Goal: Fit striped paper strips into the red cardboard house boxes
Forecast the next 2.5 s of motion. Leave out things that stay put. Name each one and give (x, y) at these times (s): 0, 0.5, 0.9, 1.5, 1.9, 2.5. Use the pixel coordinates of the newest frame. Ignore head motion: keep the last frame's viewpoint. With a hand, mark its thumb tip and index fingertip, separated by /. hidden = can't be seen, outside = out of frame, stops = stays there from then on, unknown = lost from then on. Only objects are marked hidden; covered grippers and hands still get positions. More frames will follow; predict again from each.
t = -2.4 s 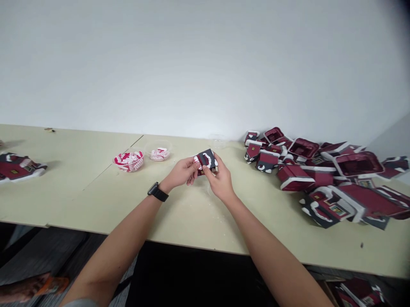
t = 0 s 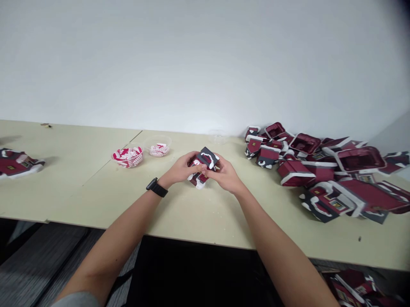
left hand: (208, 166)/(206, 159) (209, 167)/(206, 158) (206, 167)/(205, 157) (206, 167)/(206, 155) (207, 174)/(204, 154) (197, 177)/(197, 165)

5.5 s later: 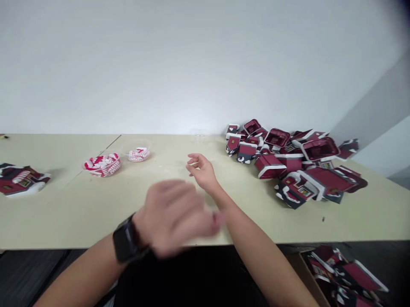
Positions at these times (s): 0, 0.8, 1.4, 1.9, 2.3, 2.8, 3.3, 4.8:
red house box with dark snowy roof: (233, 144) (233, 144) (233, 144) (232, 142) (228, 143) (225, 143) (211, 145) (196, 167)
right hand: (188, 166)/(189, 158) (186, 165)/(187, 160) (209, 152)/(210, 152) (225, 148)/(236, 140) (225, 148)/(233, 139) (224, 150)/(229, 138) (215, 145)/(224, 136) (195, 160)/(206, 146)

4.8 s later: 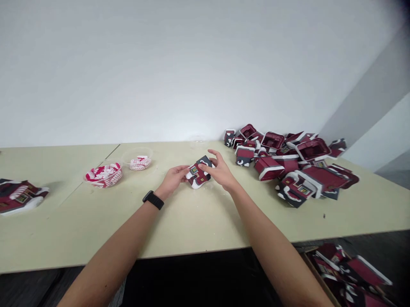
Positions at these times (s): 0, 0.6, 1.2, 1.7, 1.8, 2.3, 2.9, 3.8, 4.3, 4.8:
red house box with dark snowy roof: (200, 172) (196, 163) (196, 161) (196, 161) (195, 161) (195, 162) stops
red and white striped paper strip: hidden hidden hidden hidden hidden (114, 155) (183, 164) (186, 168) stops
left hand: (193, 168)/(194, 168) (186, 165)/(187, 167) (126, 155)/(126, 153) (120, 167)/(119, 168) (119, 167)/(118, 168) (116, 155)/(115, 152) (181, 163)/(179, 161) (185, 163)/(185, 175) (188, 166)/(188, 175) (187, 165)/(187, 172)
right hand: (198, 166)/(207, 152) (194, 169)/(202, 156) (196, 167)/(205, 155) (195, 166)/(205, 155) (196, 166)/(205, 155) (195, 167)/(204, 155) (193, 170)/(201, 157) stops

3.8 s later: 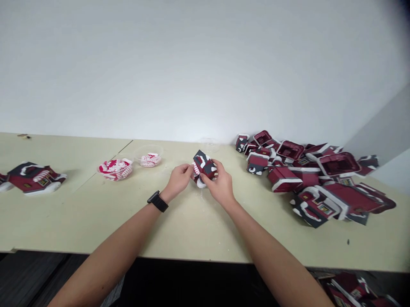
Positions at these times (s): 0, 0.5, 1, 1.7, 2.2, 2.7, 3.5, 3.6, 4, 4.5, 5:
left hand: (195, 164)/(194, 176) (198, 168)/(197, 176) (198, 166)/(197, 173) (200, 166)/(199, 172) (199, 167)/(187, 169) (201, 170)/(200, 164) (201, 169)/(199, 163) (201, 169)/(199, 162) (199, 164)/(188, 172) (201, 162)/(194, 175) (200, 162)/(194, 175)

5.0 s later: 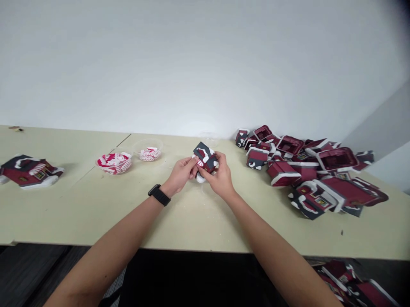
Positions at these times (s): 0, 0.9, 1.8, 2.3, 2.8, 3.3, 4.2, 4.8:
red house box with dark snowy roof: (204, 161) (204, 170) (207, 169) (206, 168) (206, 167) (207, 167) stops
red and white striped paper strip: (199, 162) (197, 169) (199, 164) (198, 167) (198, 167) (199, 166) (193, 151) (198, 165)
right hand: (199, 168)/(210, 154) (200, 182)/(204, 159) (201, 183)/(207, 157) (199, 184)/(206, 157) (199, 182)/(208, 155) (198, 181)/(208, 154) (203, 176)/(214, 151) (205, 181)/(211, 152)

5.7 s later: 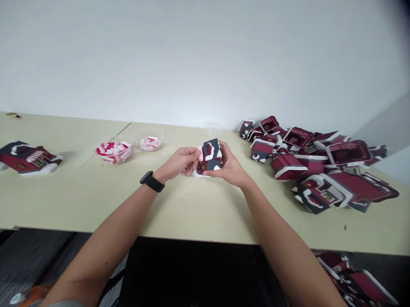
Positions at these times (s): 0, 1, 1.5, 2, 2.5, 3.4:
left hand: (205, 151)/(196, 163) (207, 156)/(195, 164) (204, 150)/(209, 152) (208, 154)/(203, 145) (210, 156)/(204, 143) (211, 159)/(205, 148)
right hand: (203, 174)/(210, 143) (206, 177)/(209, 145) (211, 168)/(209, 150) (208, 158)/(209, 146) (208, 159)/(210, 145) (208, 161)/(210, 147)

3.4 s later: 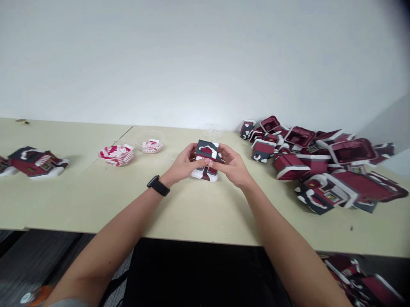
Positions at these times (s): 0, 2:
red house box with dark snowy roof: (207, 159) outside
red and white striped paper strip: (204, 159) outside
right hand: (209, 163)/(211, 148) (229, 145)/(219, 143)

